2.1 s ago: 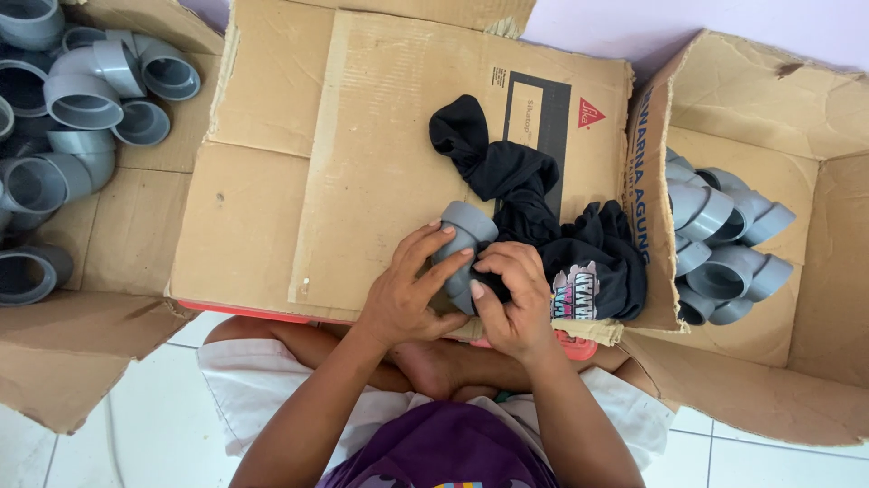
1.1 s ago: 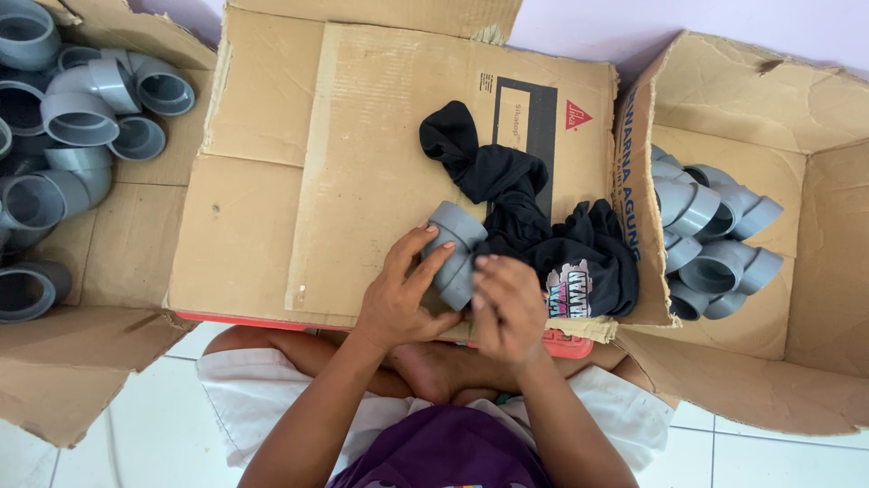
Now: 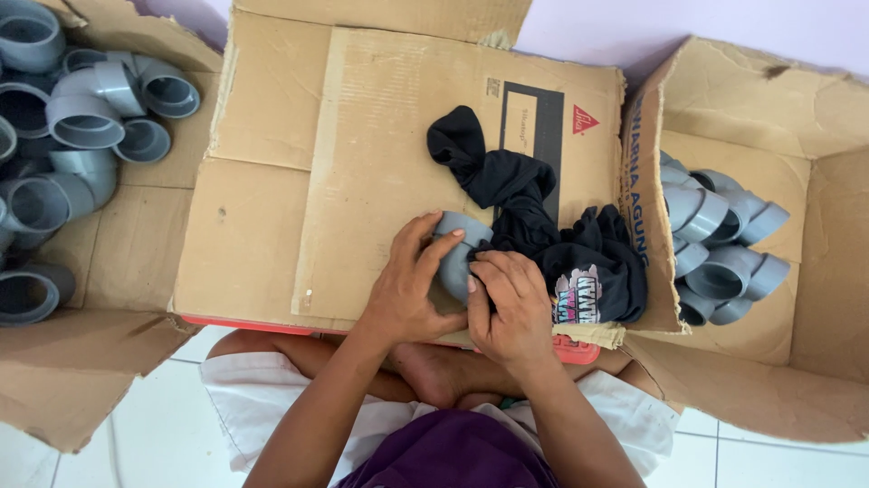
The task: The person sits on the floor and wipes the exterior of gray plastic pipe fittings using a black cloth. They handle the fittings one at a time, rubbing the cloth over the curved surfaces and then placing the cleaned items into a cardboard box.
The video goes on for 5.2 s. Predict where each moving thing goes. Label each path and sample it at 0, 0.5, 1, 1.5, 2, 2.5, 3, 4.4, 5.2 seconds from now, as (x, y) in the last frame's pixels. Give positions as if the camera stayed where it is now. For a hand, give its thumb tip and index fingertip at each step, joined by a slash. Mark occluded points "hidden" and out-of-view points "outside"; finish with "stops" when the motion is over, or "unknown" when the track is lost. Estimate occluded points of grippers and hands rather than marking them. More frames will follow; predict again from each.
gray plastic elbow pipe fitting: (456, 255) (448, 269) (459, 271) (457, 265) (464, 256) (462, 262) (473, 269) (466, 258) (464, 260)
left hand: (475, 309)/(462, 229) (478, 304)/(430, 237) (472, 300)/(446, 235) (473, 300)/(451, 242) (464, 292)/(446, 236) (459, 304)/(453, 245) (460, 313)/(461, 249) (443, 299)/(448, 230) (455, 308)/(450, 241)
right hand: (470, 275)/(468, 265) (489, 285)/(486, 274) (536, 268)/(521, 244) (497, 274)/(492, 241) (528, 293)/(530, 274) (462, 286)/(456, 259) (467, 309)/(460, 291) (446, 324)/(439, 287) (461, 296)/(455, 257)

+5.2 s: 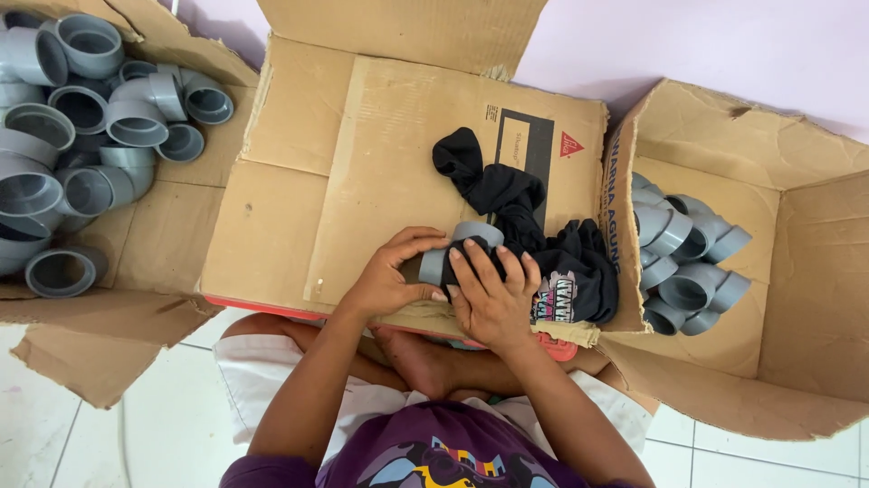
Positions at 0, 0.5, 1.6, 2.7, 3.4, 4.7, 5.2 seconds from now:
left hand: (448, 296)/(447, 238) (448, 289)/(443, 230) (430, 285)/(434, 238) (440, 266)/(448, 248) (439, 269)/(440, 242) stops
right hand: (454, 285)/(450, 252) (474, 278)/(480, 249) (448, 297)/(429, 288) (461, 283)/(467, 255) (461, 290)/(460, 262) (434, 274)/(438, 242) (446, 280)/(448, 260)

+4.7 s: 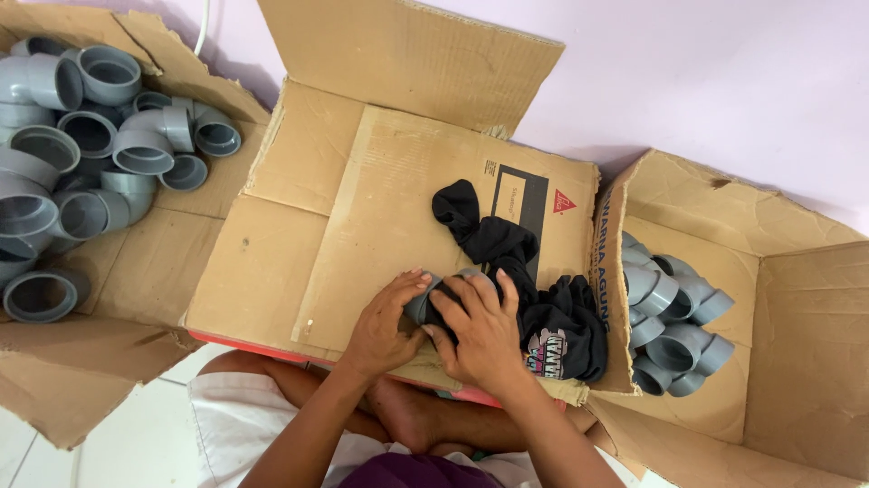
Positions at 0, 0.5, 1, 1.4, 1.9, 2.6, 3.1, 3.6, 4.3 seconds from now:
right hand: (426, 324)/(433, 292) (439, 331)/(442, 310) (442, 328)/(457, 321) (435, 341)/(440, 306) (437, 304)/(444, 271) (459, 333)/(450, 325) (455, 288)/(463, 261) (460, 302)/(467, 269) (428, 326)/(424, 308)

